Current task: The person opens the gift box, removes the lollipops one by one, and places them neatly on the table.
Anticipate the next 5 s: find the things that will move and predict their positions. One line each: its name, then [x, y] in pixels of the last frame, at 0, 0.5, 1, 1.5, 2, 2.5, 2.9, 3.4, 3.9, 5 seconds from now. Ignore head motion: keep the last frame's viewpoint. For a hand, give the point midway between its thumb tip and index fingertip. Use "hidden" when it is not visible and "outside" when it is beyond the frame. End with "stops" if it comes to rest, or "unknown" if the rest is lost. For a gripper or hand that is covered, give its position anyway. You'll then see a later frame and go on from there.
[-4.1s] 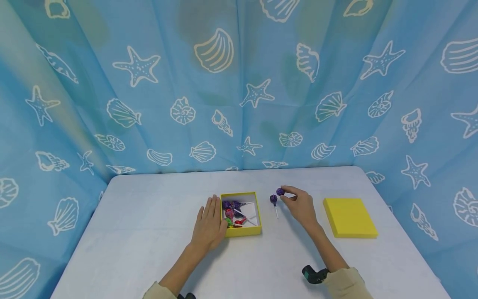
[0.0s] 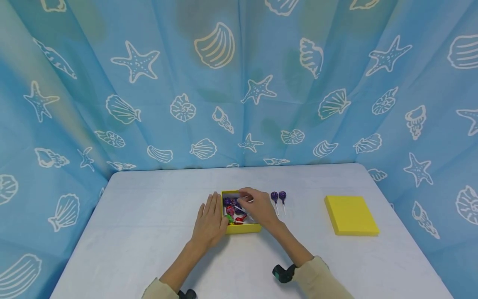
purple lollipop: [227, 201] [227, 201] [227, 201] [227, 201] [226, 200] [227, 198] [231, 192] [250, 186] [278, 185] [294, 196]
right hand: [242, 195] [231, 197] [230, 198] [230, 198] [230, 197] [230, 195] [235, 189] [253, 183] [281, 182] [297, 190]

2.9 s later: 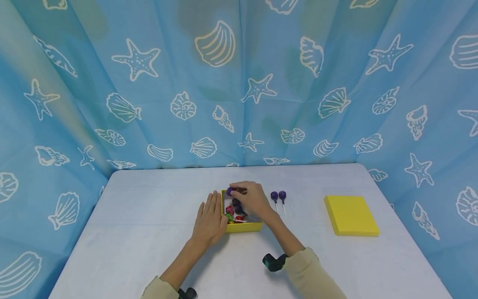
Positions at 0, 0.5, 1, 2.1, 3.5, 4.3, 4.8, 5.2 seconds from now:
purple lollipop: [231, 191] [250, 185] [278, 185] [294, 195] [290, 195] stops
right hand: [235, 188] [253, 182] [281, 181] [297, 190] [294, 190] [294, 185] [265, 189] [247, 196]

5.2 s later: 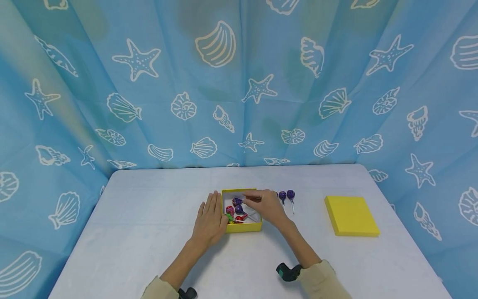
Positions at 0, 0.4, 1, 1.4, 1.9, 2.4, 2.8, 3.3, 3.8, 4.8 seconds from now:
purple lollipop: [237, 201] [237, 201] [236, 200] [235, 202] [234, 202] [234, 202] [233, 196] [244, 187] [277, 183] [300, 195]
right hand: [247, 197] [240, 198] [238, 198] [236, 200] [235, 200] [235, 199] [235, 194] [246, 185] [278, 181] [302, 190]

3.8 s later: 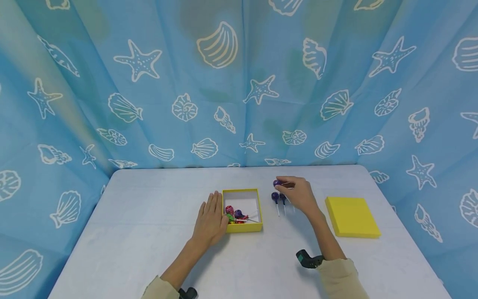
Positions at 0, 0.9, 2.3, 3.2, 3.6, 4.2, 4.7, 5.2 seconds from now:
purple lollipop: [278, 184] [301, 196] stops
right hand: [279, 181] [302, 191] [299, 190] [297, 186] [263, 191] [237, 200] [233, 204] [231, 206]

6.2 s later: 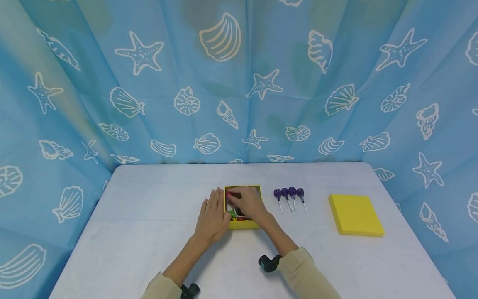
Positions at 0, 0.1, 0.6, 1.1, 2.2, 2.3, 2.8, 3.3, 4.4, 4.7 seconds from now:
pink lollipop: [229, 198] [230, 195] [238, 188] [260, 179] [307, 189] [307, 189] [307, 192] stops
right hand: [233, 192] [233, 190] [241, 183] [263, 175] [310, 183] [310, 184] [310, 185] [311, 187] [282, 188] [258, 195]

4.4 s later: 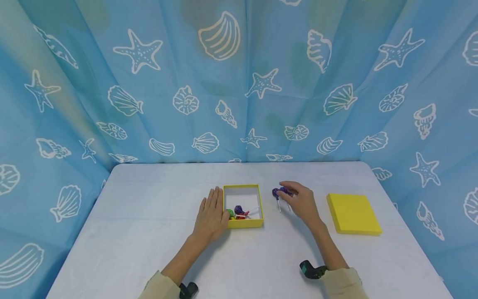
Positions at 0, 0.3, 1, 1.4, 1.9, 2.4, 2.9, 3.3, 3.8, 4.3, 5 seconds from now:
green lollipop: [231, 213] [231, 213] [231, 213] [231, 210] [230, 209] [232, 208] [231, 207] [234, 196] [256, 191] [284, 197] [307, 215]
right hand: [281, 187] [256, 194] [233, 208] [230, 210] [231, 208] [230, 207] [230, 205] [233, 196] [255, 189] [283, 195] [305, 211]

